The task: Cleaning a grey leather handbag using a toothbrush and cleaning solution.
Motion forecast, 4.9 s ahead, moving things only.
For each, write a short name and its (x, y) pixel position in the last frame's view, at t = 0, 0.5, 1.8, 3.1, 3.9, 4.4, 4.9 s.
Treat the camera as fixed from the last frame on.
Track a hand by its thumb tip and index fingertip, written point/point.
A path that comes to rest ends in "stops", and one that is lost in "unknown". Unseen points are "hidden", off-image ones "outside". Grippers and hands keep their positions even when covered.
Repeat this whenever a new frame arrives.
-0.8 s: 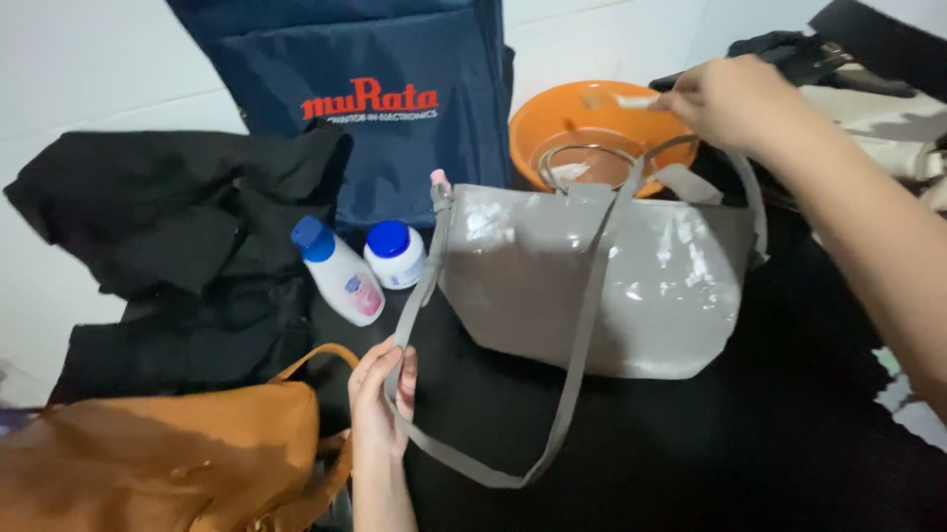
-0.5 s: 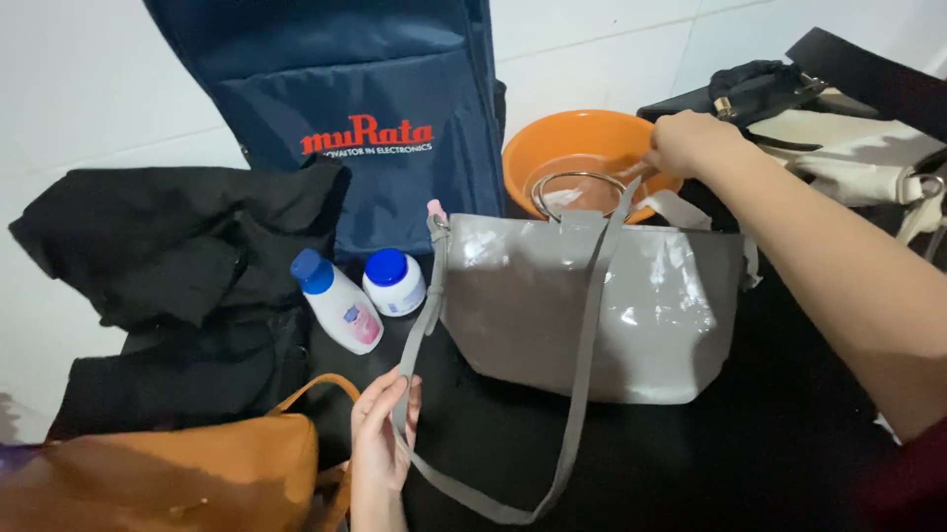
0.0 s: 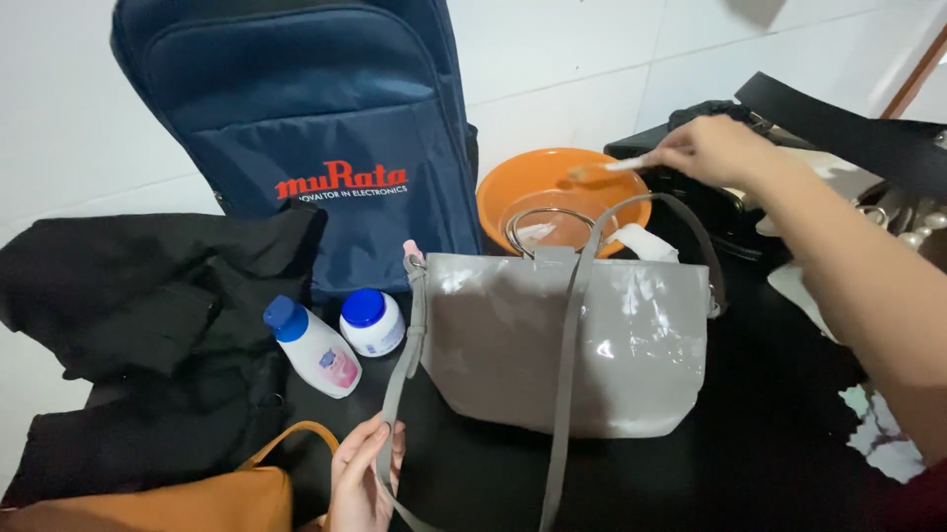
white and tan toothbrush: (629, 164) (671, 177) (487, 271) (493, 284) (508, 313) (524, 343) (533, 359)
grey leather handbag: (562, 343) (564, 342) (557, 335) (556, 340) (544, 342) stops
left hand: (385, 425)/(392, 411) (383, 423)/(393, 411) (433, 426)/(445, 420) (466, 450)/(493, 428) (472, 465)/(506, 449) stops
right hand: (649, 158)/(655, 165) (695, 170)/(698, 171) (518, 259)/(510, 272) (537, 276)/(521, 275) (564, 306)/(540, 296) (582, 343)/(549, 331) (584, 351)/(555, 345)

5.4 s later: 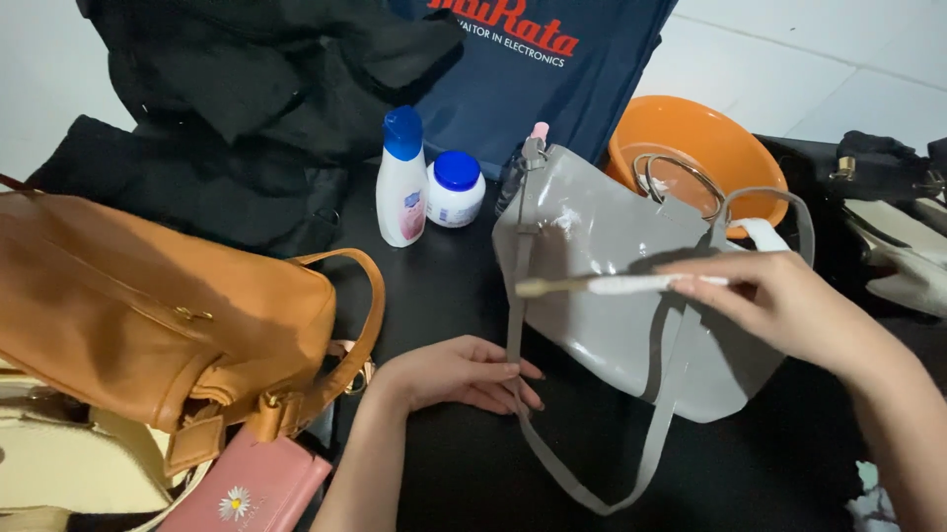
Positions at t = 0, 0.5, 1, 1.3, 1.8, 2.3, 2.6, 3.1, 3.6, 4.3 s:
white and tan toothbrush: (620, 284) (613, 281) (595, 210) (618, 190) (621, 222) (641, 243) (589, 293) (599, 255) (598, 193) (623, 177)
left hand: (518, 367)/(545, 378) (518, 368)/(545, 376) (525, 368)/(548, 380) (521, 368)/(544, 376) (524, 371)/(543, 384) (528, 377)/(522, 383) (530, 376)/(526, 385) (530, 376)/(541, 385) (522, 370)/(536, 366) (514, 361)/(540, 372)
right hand: (684, 297)/(654, 271) (674, 297)/(644, 283) (658, 231)/(634, 214) (685, 212)/(666, 191) (690, 245)/(670, 228) (717, 283)/(697, 263) (653, 322)/(631, 290) (666, 288)/(638, 254) (659, 221)/(666, 212) (688, 209)/(683, 191)

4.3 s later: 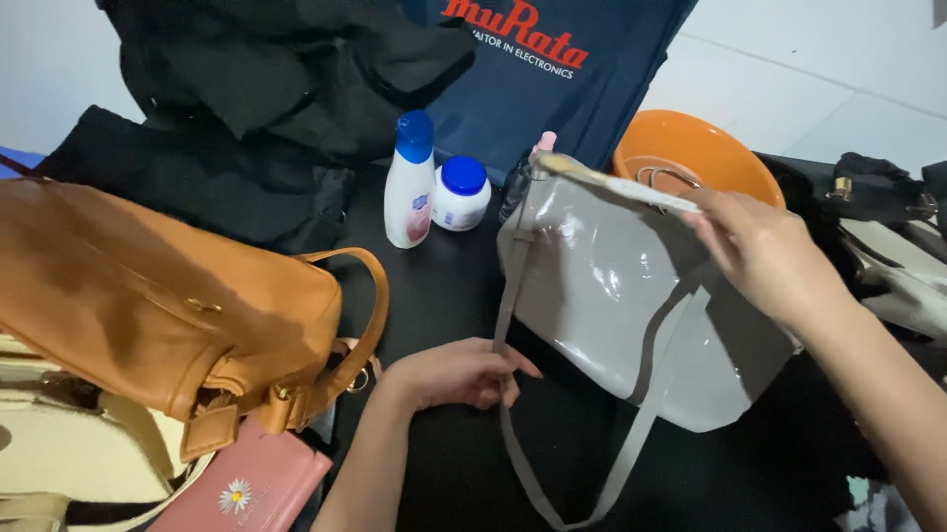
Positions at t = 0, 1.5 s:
white and tan toothbrush: (629, 188) (766, 433)
grey leather handbag: (644, 294) (709, 307)
left hand: (516, 364)/(542, 376) (475, 470)/(491, 438)
right hand: (691, 221)/(687, 204) (808, 495)/(784, 475)

